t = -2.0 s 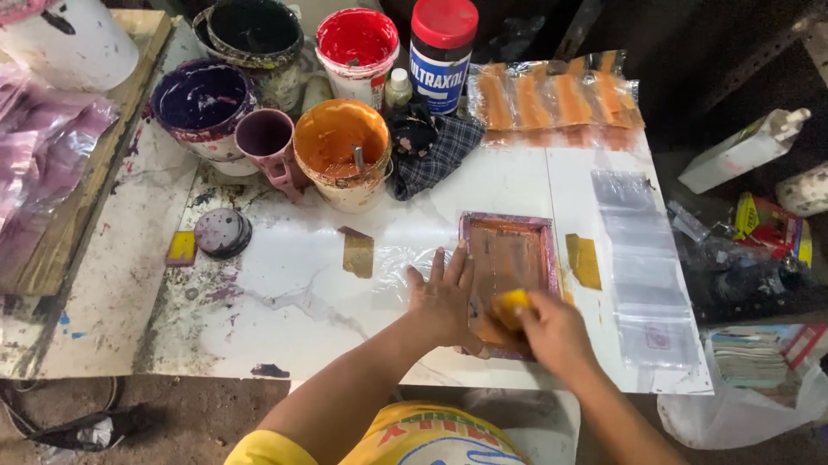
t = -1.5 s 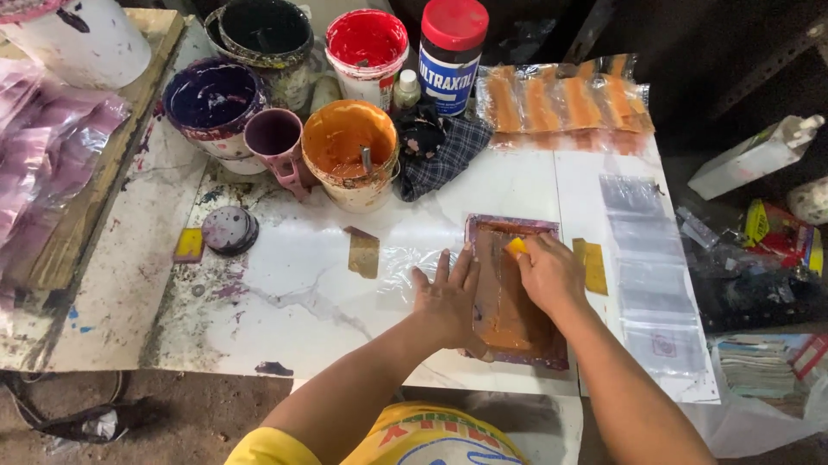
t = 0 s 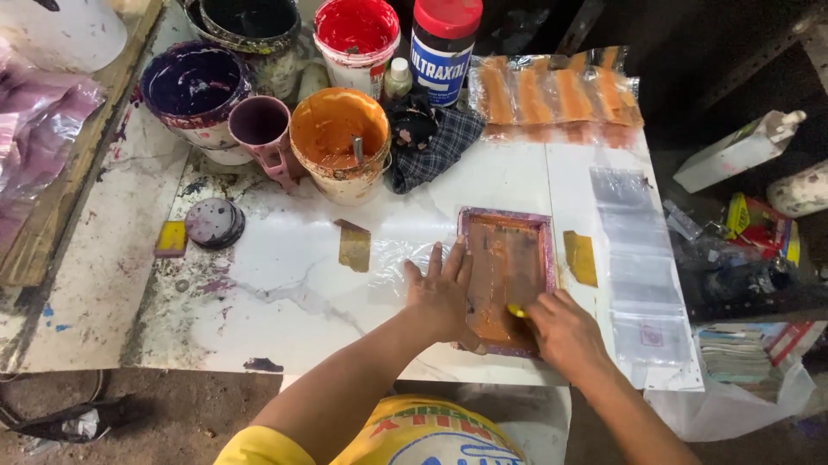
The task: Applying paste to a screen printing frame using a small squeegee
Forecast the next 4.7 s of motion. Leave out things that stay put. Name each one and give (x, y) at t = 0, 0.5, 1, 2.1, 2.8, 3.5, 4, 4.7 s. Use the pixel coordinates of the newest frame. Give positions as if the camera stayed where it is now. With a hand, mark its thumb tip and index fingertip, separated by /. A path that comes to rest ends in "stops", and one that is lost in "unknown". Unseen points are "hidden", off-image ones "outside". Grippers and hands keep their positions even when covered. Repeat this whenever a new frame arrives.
small yellow squeegee: (516, 311) (525, 268) (498, 237) (523, 234) (508, 221) (513, 321) (532, 251) (512, 245)
right hand: (529, 321)/(535, 324) (523, 267)/(528, 267) (498, 242)/(502, 254) (523, 244)/(532, 245) (519, 226)/(516, 227) (514, 338)/(516, 330) (527, 260)/(528, 261) (512, 259)/(519, 254)

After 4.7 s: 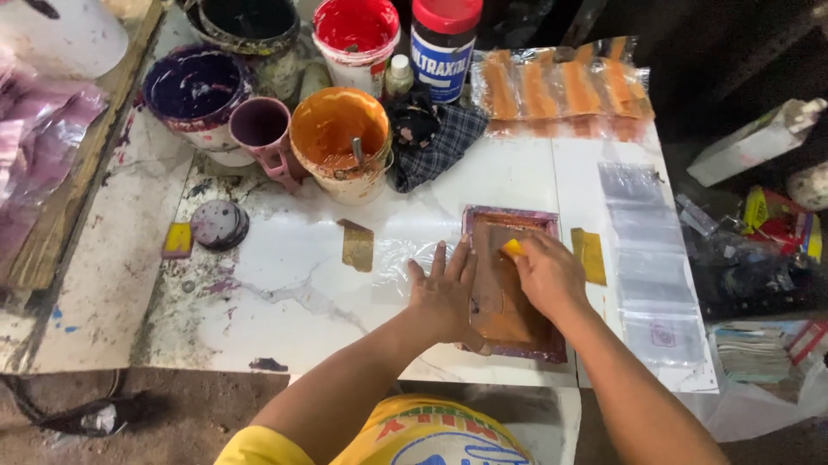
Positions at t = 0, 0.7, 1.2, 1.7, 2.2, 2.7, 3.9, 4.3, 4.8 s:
small yellow squeegee: (511, 248) (507, 289) (508, 345) (528, 357) (480, 335) stops
purple-edged screen printing frame: (514, 283) (512, 281) (513, 282) (512, 285) (514, 285) (519, 286) (464, 271) (432, 290) (455, 285)
left hand: (486, 352)/(472, 259) (489, 354)/(472, 260) (486, 357)/(473, 256) (485, 340)/(471, 250) (454, 327)/(441, 295) (462, 281)/(447, 282) (412, 272)/(396, 272) (380, 283)/(365, 292) (403, 288)/(393, 292)
right hand: (517, 258)/(525, 253) (520, 293)/(518, 296) (524, 347)/(514, 345) (536, 370)/(543, 334) (577, 368)/(581, 349) (575, 321)/(578, 299) (575, 318)/(576, 296) (567, 341)/(569, 320) (509, 368)/(506, 346)

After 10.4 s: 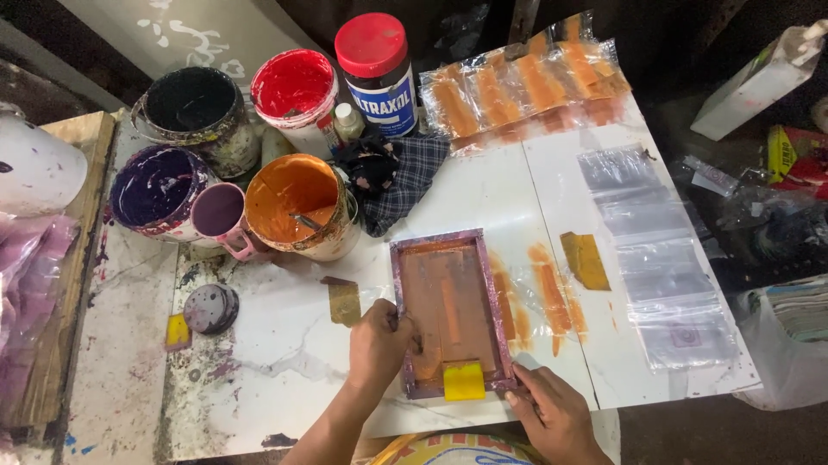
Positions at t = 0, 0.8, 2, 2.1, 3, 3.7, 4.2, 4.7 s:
small yellow squeegee: (463, 381) (463, 381) (463, 381) (463, 381) (458, 379) (454, 341) (435, 261) (433, 247)
left hand: (401, 322)/(394, 325) (404, 323)/(396, 323) (389, 363)/(375, 328) (388, 357)/(372, 321) (423, 365)/(410, 320) (440, 393)/(410, 306) (436, 401)/(407, 306) (435, 399)/(405, 306)
right hand: (510, 397)/(513, 365) (513, 392)/(515, 362) (530, 380)/(531, 357) (530, 379)/(532, 354) (470, 395)/(466, 367) (472, 344)/(467, 335) (448, 265)/(449, 259) (443, 246)/(452, 247)

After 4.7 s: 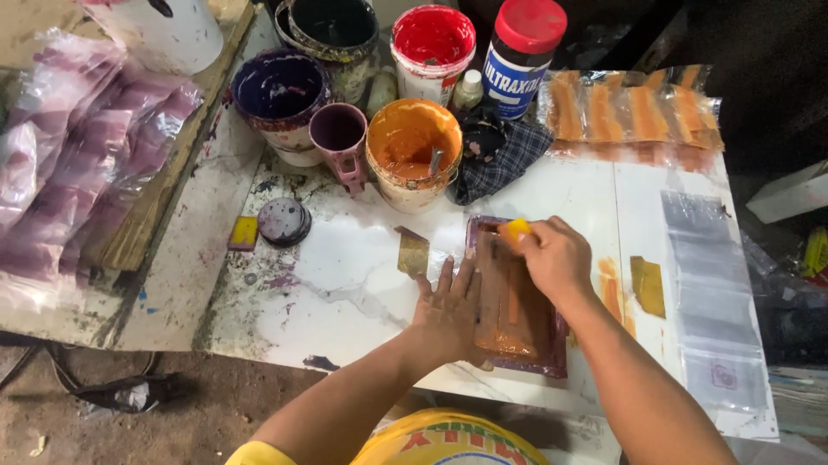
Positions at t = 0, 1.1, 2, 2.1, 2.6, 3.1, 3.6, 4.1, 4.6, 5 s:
small yellow squeegee: (515, 231) (495, 320) (486, 250) (485, 272) (493, 349) (527, 350) (527, 253) (524, 252) (522, 239) (521, 236)
left hand: (489, 368)/(477, 277) (477, 365)/(477, 277) (463, 321)/(482, 258) (467, 320)/(480, 259) (481, 367)/(476, 273) (491, 367)/(476, 277) stops
right hand: (521, 235)/(526, 239) (514, 327)/(510, 326) (499, 256)/(501, 262) (494, 273)/(495, 281) (504, 349)/(512, 354) (537, 332)/(539, 347) (527, 263)/(541, 262) (525, 261)/(535, 262) (531, 247)/(526, 245) (536, 241)/(531, 239)

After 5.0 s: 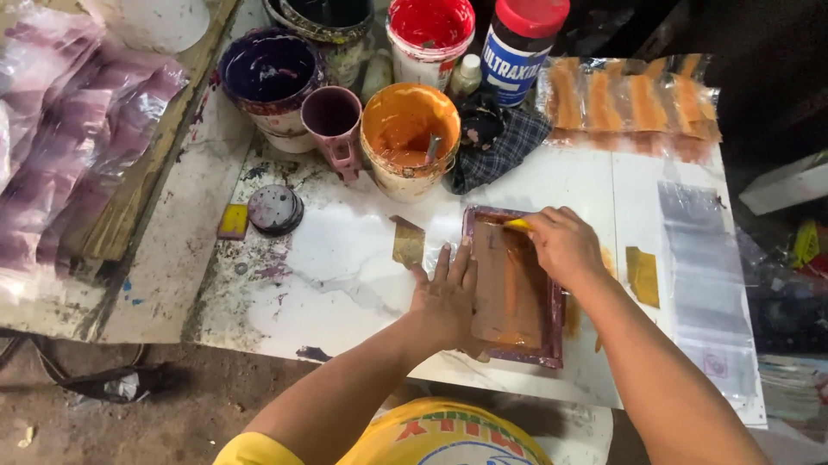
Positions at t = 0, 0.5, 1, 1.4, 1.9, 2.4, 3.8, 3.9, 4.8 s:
small yellow squeegee: (517, 225) (512, 278) (512, 322) (516, 265) (525, 241) (511, 221) (515, 243) (514, 234) (503, 321)
right hand: (532, 230)/(527, 228) (524, 281)/(521, 287) (520, 338)/(518, 328) (508, 279)/(514, 275) (526, 251)/(534, 253) (523, 227)/(522, 228) (520, 254)/(527, 253) (521, 243)/(525, 241) (522, 319)/(516, 323)

